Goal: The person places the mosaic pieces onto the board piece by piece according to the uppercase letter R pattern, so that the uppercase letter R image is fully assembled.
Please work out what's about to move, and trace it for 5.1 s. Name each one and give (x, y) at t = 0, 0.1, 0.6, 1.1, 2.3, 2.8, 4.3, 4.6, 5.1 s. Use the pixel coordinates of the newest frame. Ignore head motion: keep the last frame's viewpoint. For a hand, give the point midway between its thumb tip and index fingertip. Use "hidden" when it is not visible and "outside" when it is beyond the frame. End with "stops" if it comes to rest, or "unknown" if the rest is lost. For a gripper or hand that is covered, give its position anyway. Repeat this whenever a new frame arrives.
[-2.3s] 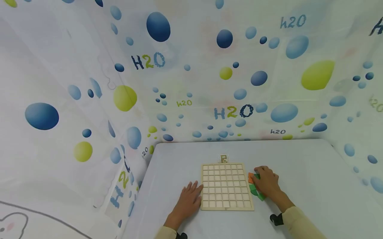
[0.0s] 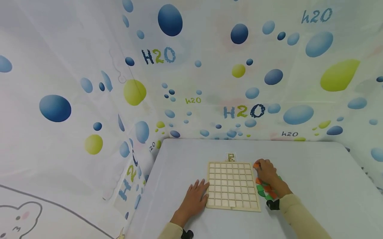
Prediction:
orange square mosaic tile: (256, 165) (256, 165) (252, 164) (229, 169) (223, 171) (221, 174) stops
right hand: (252, 166) (253, 165) (248, 164) (224, 169) (221, 173) (249, 176) (276, 183) (274, 181) (273, 180)

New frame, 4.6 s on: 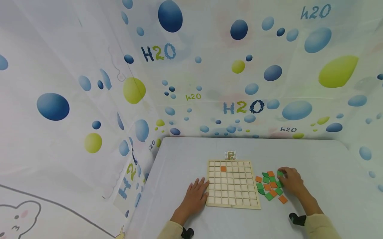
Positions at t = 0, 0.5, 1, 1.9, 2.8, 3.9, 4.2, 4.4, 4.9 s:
green square mosaic tile: (280, 174) (279, 173) (274, 168) (256, 165) (231, 169) stops
right hand: (275, 174) (274, 173) (270, 168) (250, 164) (226, 169) (226, 171) (242, 167) (256, 167) (263, 169)

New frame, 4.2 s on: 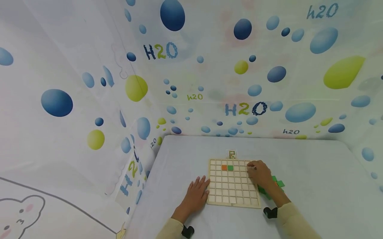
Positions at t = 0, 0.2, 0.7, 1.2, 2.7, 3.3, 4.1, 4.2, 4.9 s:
orange square mosaic tile: (269, 173) (269, 173) (269, 172) (272, 169) (258, 170) (241, 171) (236, 168) stops
right hand: (243, 166) (257, 166) (264, 168) (266, 169) (253, 169) (235, 170) (231, 170) (231, 170) (252, 174)

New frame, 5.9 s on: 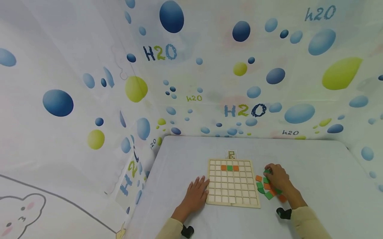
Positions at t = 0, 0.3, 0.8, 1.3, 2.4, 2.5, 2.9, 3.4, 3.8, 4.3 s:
green quarter-circle mosaic tile: (267, 172) (264, 168) (263, 168) (260, 168) (246, 167) (245, 168) (242, 168) stops
right hand: (261, 171) (259, 167) (256, 168) (253, 169) (240, 168) (238, 168) (236, 169) (237, 170) (257, 171) (268, 176)

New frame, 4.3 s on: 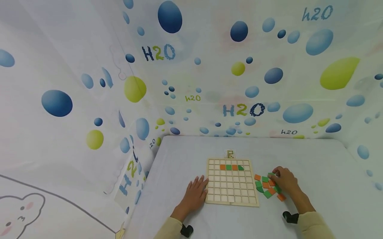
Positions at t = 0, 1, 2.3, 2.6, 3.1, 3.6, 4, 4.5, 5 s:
green square mosaic tile: (271, 175) (270, 172) (259, 169) (257, 169) (249, 168) (232, 170) (225, 173) (222, 174) (222, 173)
right hand: (267, 175) (265, 172) (254, 169) (252, 169) (244, 167) (226, 170) (219, 173) (217, 175) (217, 176)

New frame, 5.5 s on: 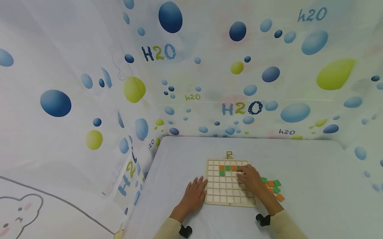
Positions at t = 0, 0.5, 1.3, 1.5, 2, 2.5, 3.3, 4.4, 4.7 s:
green square mosaic tile: (277, 183) (278, 183) (280, 183) (279, 182) (275, 177) (265, 175) (242, 178) stops
right hand: (232, 173) (268, 180) (275, 183) (274, 182) (268, 176) (259, 175) (236, 178) (235, 179) (242, 178)

